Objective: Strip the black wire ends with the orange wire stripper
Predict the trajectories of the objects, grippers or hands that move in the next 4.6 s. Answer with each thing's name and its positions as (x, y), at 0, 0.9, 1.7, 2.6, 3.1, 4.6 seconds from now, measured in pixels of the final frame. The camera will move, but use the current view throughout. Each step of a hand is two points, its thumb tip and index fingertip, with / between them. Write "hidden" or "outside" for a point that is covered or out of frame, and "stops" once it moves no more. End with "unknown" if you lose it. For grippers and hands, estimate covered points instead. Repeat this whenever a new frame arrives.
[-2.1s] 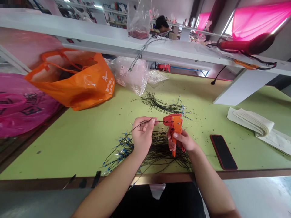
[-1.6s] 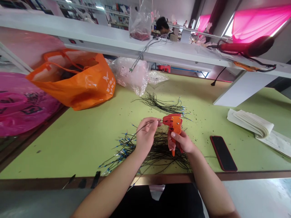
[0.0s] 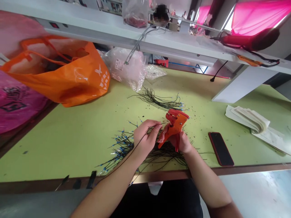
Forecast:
orange wire stripper: (175, 126) (175, 126) (176, 126) (178, 127) (178, 127) (227, 119)
black wire with blue tip: (134, 150) (138, 164) (134, 167) (133, 169) (133, 169) (150, 160)
left hand: (160, 125)/(160, 124) (163, 131)/(168, 128) (165, 132)/(169, 130) (165, 132)/(169, 131) (165, 133)/(169, 131) (182, 140)/(177, 149)
right hand: (182, 133)/(165, 133) (180, 131)/(164, 127) (181, 131)/(165, 127) (180, 131)/(168, 130) (177, 131)/(169, 131) (227, 119)/(216, 117)

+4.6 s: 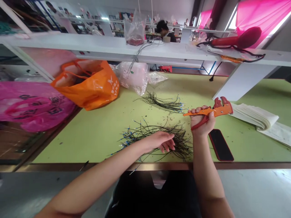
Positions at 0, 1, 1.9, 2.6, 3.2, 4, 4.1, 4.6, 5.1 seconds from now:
orange wire stripper: (213, 111) (208, 110) (182, 115) (178, 115) (169, 121) (170, 121) (170, 120) (169, 120) (187, 113)
black wire with blue tip: hidden hidden (109, 109) (129, 119) (122, 127) (129, 129) (129, 128) (125, 128) (113, 122)
left hand: (175, 133)/(173, 142) (167, 108)/(168, 110) (124, 109)/(120, 111) (161, 109)/(159, 110) (155, 111)/(152, 112) (156, 113)/(154, 113) (156, 113)/(154, 114) (155, 112)/(151, 114) (138, 104)/(134, 108)
right hand: (212, 111)/(203, 110) (206, 109)/(200, 109) (174, 119)/(173, 115) (177, 118)/(170, 121) (171, 125)/(163, 130) (167, 125)/(164, 130) (167, 124)/(164, 130) (166, 123)/(166, 132) (195, 113)/(185, 120)

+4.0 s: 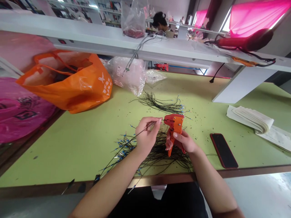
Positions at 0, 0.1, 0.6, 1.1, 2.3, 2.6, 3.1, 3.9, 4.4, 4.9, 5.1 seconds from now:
orange wire stripper: (176, 128) (176, 128) (175, 128) (196, 120) (177, 126) (176, 127) (178, 127) (179, 128) (179, 128) (180, 126) (187, 122)
black wire with blue tip: (129, 141) (129, 141) (124, 140) (108, 132) (134, 169) (133, 171) (132, 175) (132, 176) (132, 174) (132, 174) (130, 172)
left hand: (161, 120)/(158, 121) (161, 120)/(158, 121) (160, 119)/(155, 121) (139, 109)/(133, 113) (165, 130)/(169, 128) (165, 131)/(170, 129) (167, 133)/(175, 131) (168, 135)/(173, 133) (167, 133)/(172, 132) (169, 134)/(172, 134) (167, 131)/(170, 132)
right hand: (174, 134)/(169, 139) (173, 134)/(169, 139) (172, 133)/(171, 141) (205, 121)/(193, 128) (177, 131)/(170, 128) (175, 133)/(170, 129) (180, 131)/(169, 128) (180, 132)/(170, 129) (178, 132)/(170, 131) (180, 130)/(173, 136) (190, 126)/(177, 129)

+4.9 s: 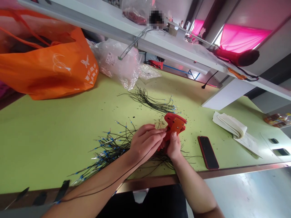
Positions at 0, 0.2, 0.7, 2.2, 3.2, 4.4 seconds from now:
orange wire stripper: (174, 128) (182, 124) (203, 121) (206, 120) (184, 123) (169, 131)
black wire with blue tip: (117, 180) (116, 177) (130, 155) hidden hidden hidden
left hand: (162, 135)/(167, 135) (161, 132)/(164, 134) (173, 135)/(167, 134) unknown
right hand: (174, 132)/(165, 137) (185, 128)/(171, 131) (207, 119)/(196, 121) (208, 118)/(199, 119) (176, 127)/(174, 119) (160, 140)/(159, 136)

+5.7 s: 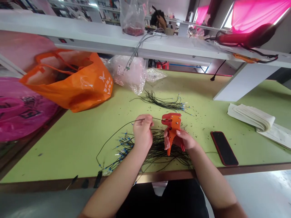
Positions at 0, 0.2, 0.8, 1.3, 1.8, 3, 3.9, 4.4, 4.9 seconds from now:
orange wire stripper: (173, 128) (172, 129) (171, 129) (174, 129) (207, 118) (201, 117) (189, 118) (189, 117) (186, 118)
black wire with blue tip: (121, 128) (125, 130) (123, 132) (123, 131) (149, 155) hidden hidden hidden hidden
black wire with blue tip: hidden hidden hidden hidden hidden hidden (147, 75) (137, 124) (136, 133)
left hand: (152, 116)/(149, 119) (157, 118)/(153, 121) (157, 119)/(153, 121) (157, 118)/(153, 121) (186, 130)/(185, 135) (164, 98)/(164, 100) (147, 71)/(147, 74) (128, 118)/(128, 119) (124, 128)/(124, 129)
right hand: (176, 132)/(165, 136) (175, 133)/(165, 138) (173, 133)/(164, 138) (176, 132)/(167, 136) (212, 119)/(199, 119) (205, 117)/(192, 116) (189, 118)/(180, 116) (187, 118)/(182, 112) (182, 119)/(179, 115)

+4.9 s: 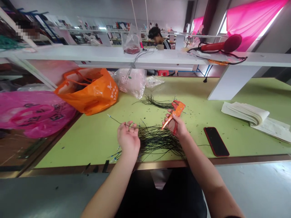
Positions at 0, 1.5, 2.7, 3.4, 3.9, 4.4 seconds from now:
orange wire stripper: (176, 114) (167, 119) stops
black wire with blue tip: (135, 128) (132, 122) (135, 128) (131, 126) (129, 124) (130, 126)
left hand: (125, 124)/(125, 125) (152, 109)/(147, 111) (153, 113)/(150, 115) (147, 110)/(144, 113) (148, 111)/(145, 113) (150, 112)/(146, 114)
right hand: (172, 115)/(170, 112) (167, 123)/(161, 125) (165, 123)/(160, 126) (166, 120)/(162, 127) (166, 122)/(160, 127) (167, 123)/(160, 126)

